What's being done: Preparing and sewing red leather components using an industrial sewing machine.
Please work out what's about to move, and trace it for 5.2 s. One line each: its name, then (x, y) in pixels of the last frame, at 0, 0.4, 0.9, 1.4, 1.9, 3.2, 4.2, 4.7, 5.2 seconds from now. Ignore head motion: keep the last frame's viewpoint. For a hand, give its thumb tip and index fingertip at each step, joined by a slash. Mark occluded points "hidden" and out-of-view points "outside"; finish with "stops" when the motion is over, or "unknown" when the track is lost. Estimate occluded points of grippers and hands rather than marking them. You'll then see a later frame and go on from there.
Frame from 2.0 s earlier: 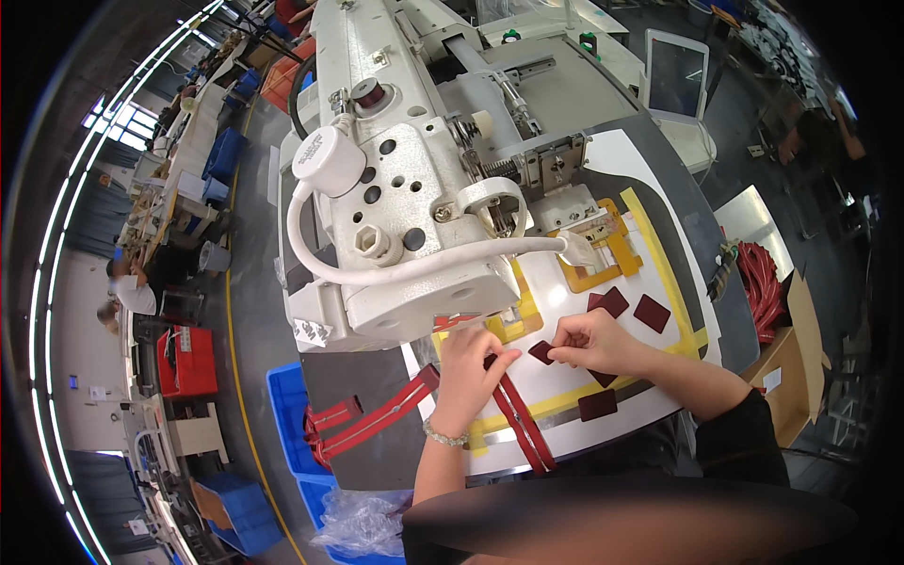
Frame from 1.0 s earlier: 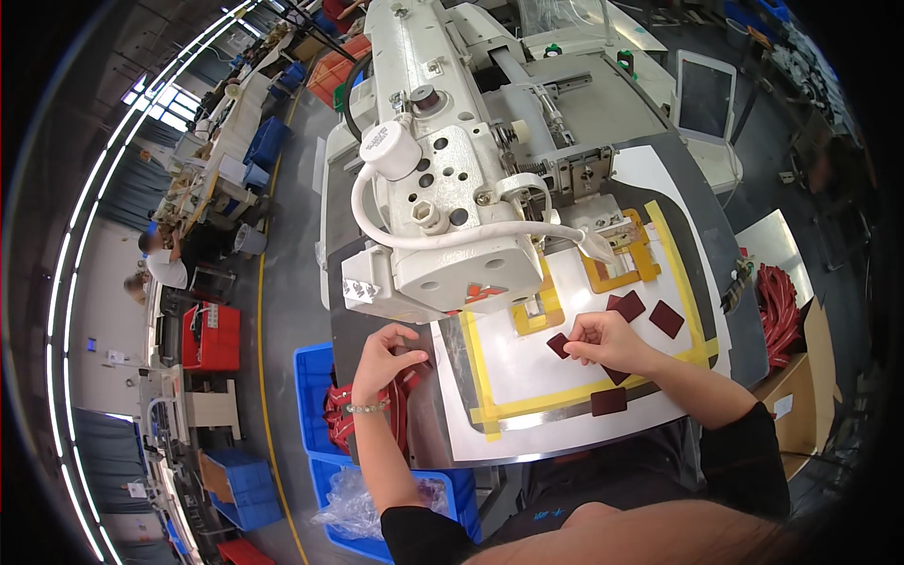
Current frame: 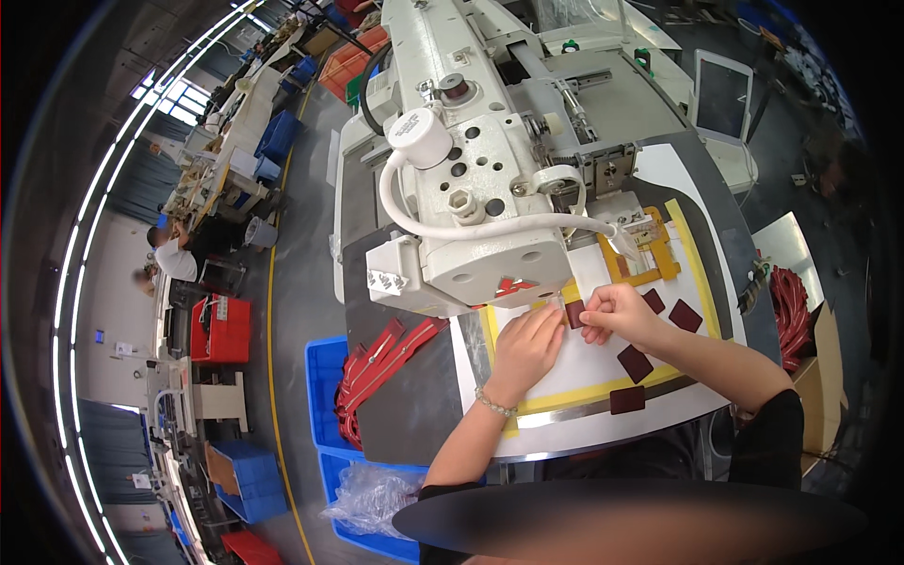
dark red leather patch: (575, 314) (555, 303) stops
bundle of red zippers: hidden hidden hidden hidden hidden hidden (782, 326) (773, 342) (769, 337)
left hand: (560, 328)/(560, 312) (555, 329)/(551, 308) (555, 331)/(552, 309) (552, 331)/(548, 309) (553, 329)/(544, 311) (545, 333)/(532, 342) (552, 339)/(540, 343) (549, 337)/(543, 344) (566, 342)/(554, 349)
right hand: (582, 315)/(589, 321) (558, 299)/(565, 303) (560, 305)/(569, 308) (562, 309)/(574, 310) (587, 327)/(571, 309) (616, 291)/(616, 286) (770, 334)/(787, 335) (786, 348)/(787, 360) (775, 343)/(782, 360)

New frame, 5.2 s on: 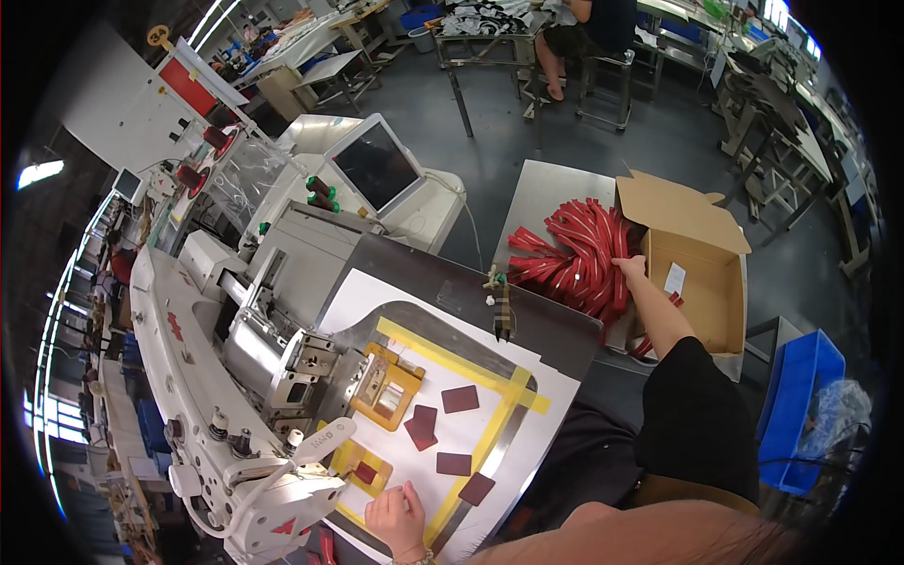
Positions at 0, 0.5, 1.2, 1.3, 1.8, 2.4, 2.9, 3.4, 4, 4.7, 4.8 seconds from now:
bundle of red zippers: (602, 261) (611, 259) (623, 244) (626, 235) (614, 250) (427, 423) (465, 457) (455, 457) (452, 458) (437, 476) (438, 472)
left hand: (407, 483)/(404, 495) (409, 481)/(406, 491) (403, 483)/(401, 491) (404, 483)/(401, 491) (418, 478)/(389, 466) (457, 506)/(410, 430) (467, 518)/(435, 478) (448, 519)/(406, 492) (422, 485)/(404, 464) (418, 540)/(410, 537) (420, 539)/(410, 538)
right hand: (610, 258)/(631, 257) (623, 256)/(626, 259) (648, 214)/(638, 210) (654, 206)/(643, 199) (649, 218)/(628, 197) (421, 451)/(402, 415) (462, 491)/(436, 452) (497, 446)/(481, 415) (519, 395)/(522, 390) (485, 406)/(489, 409) (481, 418)/(477, 412)

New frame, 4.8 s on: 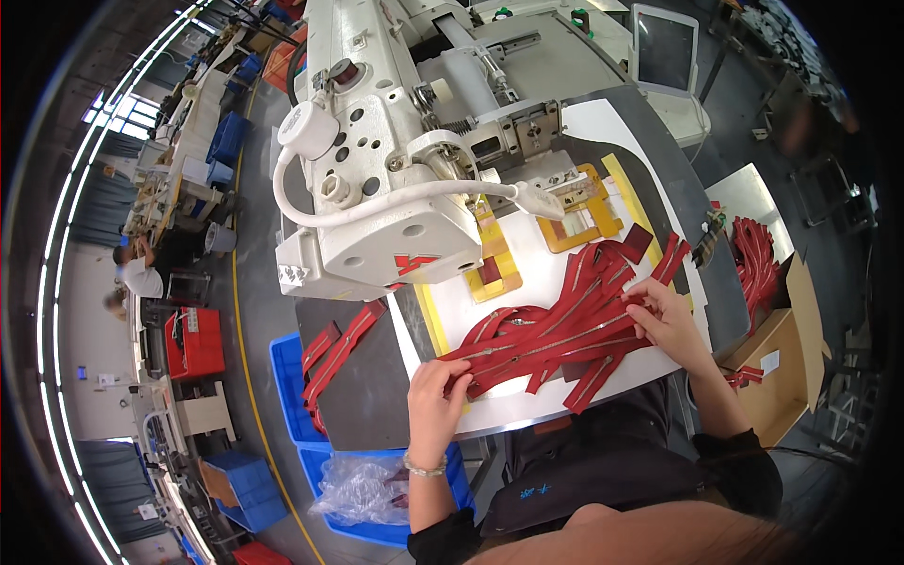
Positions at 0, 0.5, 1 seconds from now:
left hand: (473, 377)/(467, 369) (578, 415)/(587, 402) (534, 401)/(533, 398)
right hand: (631, 308)/(629, 301) (638, 341)/(639, 323) (632, 368)/(619, 353)

